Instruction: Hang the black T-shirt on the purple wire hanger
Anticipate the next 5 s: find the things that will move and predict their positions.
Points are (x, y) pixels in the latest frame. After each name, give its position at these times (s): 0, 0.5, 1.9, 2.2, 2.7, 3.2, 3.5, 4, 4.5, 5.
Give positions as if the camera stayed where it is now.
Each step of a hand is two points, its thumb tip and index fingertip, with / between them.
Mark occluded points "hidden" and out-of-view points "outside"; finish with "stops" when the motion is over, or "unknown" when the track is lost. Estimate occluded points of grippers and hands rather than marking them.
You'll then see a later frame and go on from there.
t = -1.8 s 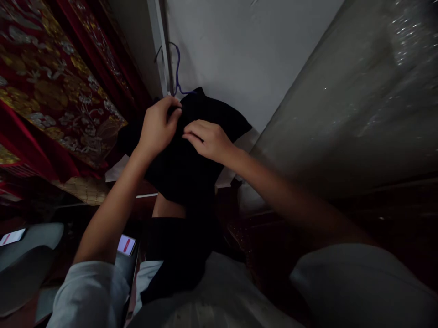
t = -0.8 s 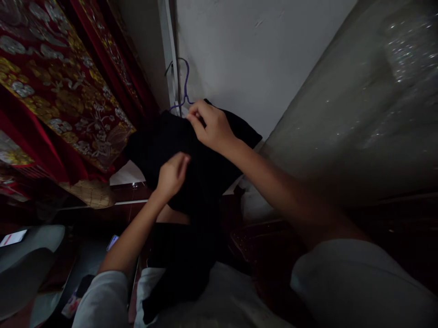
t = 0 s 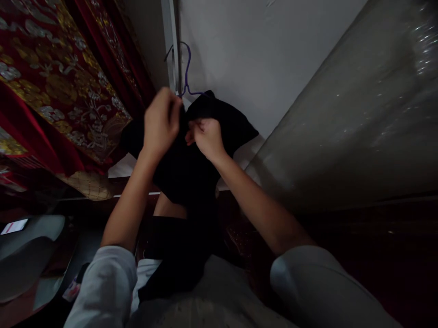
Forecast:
black T-shirt: (188, 164) (189, 163) (198, 162) (193, 169) (210, 147) (208, 148) (216, 137) (157, 198) (194, 155) (200, 144)
purple wire hanger: (187, 89) (187, 89) (206, 91) (200, 95) (182, 90) (182, 88) (204, 59) (127, 139) (141, 92) (174, 86)
left hand: (180, 95)/(174, 107) (145, 171)/(154, 177) (147, 154)/(150, 157) (169, 120)/(176, 112) (149, 103)/(152, 109) (158, 112)/(156, 106) (177, 87)/(184, 60) (137, 144)/(147, 143) (120, 116)/(102, 90) (178, 175)/(180, 171)
right hand: (185, 120)/(189, 131) (198, 177)/(201, 183) (214, 128)/(223, 132) (205, 137)/(206, 142) (249, 102)/(246, 111) (267, 86)/(246, 107) (272, 89)/(271, 104) (193, 160)/(181, 142) (218, 85)/(221, 101) (252, 97)/(251, 111)

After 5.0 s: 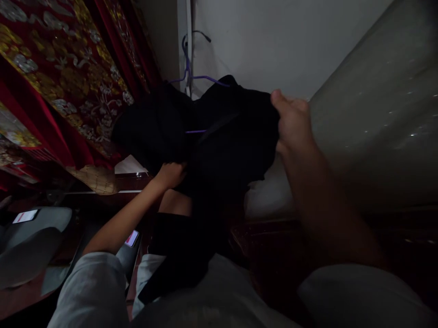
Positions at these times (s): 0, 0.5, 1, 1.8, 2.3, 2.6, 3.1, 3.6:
black T-shirt: (209, 141) (192, 144) (192, 144) (188, 151) (194, 152) (184, 157) (209, 152) (207, 187)
left hand: (185, 172)/(186, 168) (191, 196)/(173, 184) (190, 196)/(192, 196) (200, 195)/(201, 197) (193, 94)/(184, 99) (121, 136)/(130, 142) (179, 163)/(181, 166) (204, 192)/(194, 190)
right hand: (269, 92)/(265, 108) (187, 196)/(191, 190) (192, 193)/(194, 195) (197, 96)/(199, 115) (194, 119)/(198, 129) (192, 162)/(196, 170) (193, 186)/(197, 167) (222, 176)/(240, 182)

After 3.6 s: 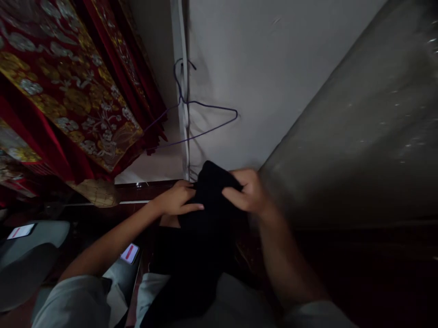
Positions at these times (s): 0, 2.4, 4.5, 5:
black T-shirt: (209, 200) (199, 177) (188, 180) (172, 242)
purple wire hanger: (185, 114) (193, 109) (128, 120) (190, 184)
left hand: (205, 206)/(195, 203) (147, 136)/(151, 138) (136, 137)/(144, 117) (199, 185)/(198, 178)
right hand: (223, 189)/(242, 196) (205, 142)/(216, 146) (231, 204)/(209, 197) (184, 182)/(181, 156)

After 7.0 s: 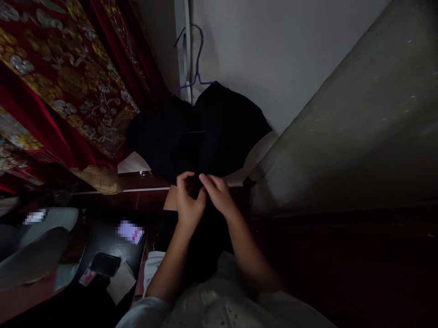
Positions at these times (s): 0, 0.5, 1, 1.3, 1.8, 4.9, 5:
black T-shirt: (198, 141) (199, 139) (196, 138) (196, 138) (195, 139) (210, 178) (209, 178)
left hand: (205, 188)/(195, 176) (201, 185)/(197, 181) (195, 185)/(194, 180) (197, 185)/(194, 184) (188, 187)/(190, 188) (183, 197)/(183, 202) (181, 194)/(184, 193)
right hand: (199, 176)/(206, 189) (199, 184)/(203, 192) (194, 181)/(200, 191) (197, 183)/(200, 189) (190, 186)/(196, 194) unknown

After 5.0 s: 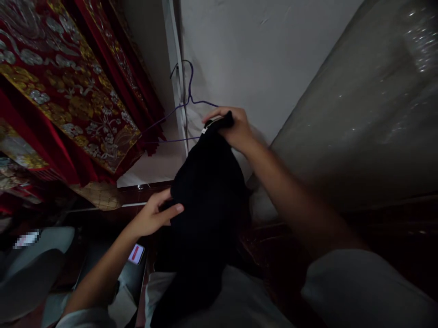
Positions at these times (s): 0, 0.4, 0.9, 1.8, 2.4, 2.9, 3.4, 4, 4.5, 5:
black T-shirt: (207, 191) (205, 197) (210, 177) (204, 174) (220, 154) (215, 158) (226, 136) (171, 199) (194, 177) (211, 150)
purple wire hanger: (188, 111) (201, 112) (216, 101) (199, 109) (187, 99) (190, 105) (216, 70) (137, 153) (148, 130) (187, 97)
left hand: (182, 207)/(185, 207) (182, 204)/(181, 210) (164, 176)/(156, 185) (160, 133)/(170, 126) (164, 126)/(167, 122) (160, 129)/(163, 129) (184, 109)/(186, 90) (146, 165)/(151, 163) (144, 134)/(140, 122) (185, 174)/(183, 166)

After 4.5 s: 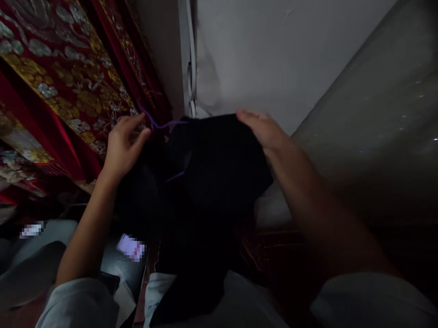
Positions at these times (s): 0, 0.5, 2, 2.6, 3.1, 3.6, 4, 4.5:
black T-shirt: (202, 178) (221, 149) (201, 157) (209, 159) (211, 145) (208, 161) (212, 167) (221, 209)
purple wire hanger: (157, 126) (200, 91) (198, 101) stops
left hand: (152, 130)/(148, 117) (191, 174)/(190, 165) (212, 200)/(218, 203) (206, 130)/(206, 134) (170, 114)/(169, 121) unknown
right hand: (231, 110)/(232, 121) (298, 99)/(275, 112) (202, 117)/(214, 127) (204, 130)/(216, 137) (201, 149)/(204, 153) (197, 194)/(202, 200) (188, 206)/(189, 186) (214, 191)/(215, 188)

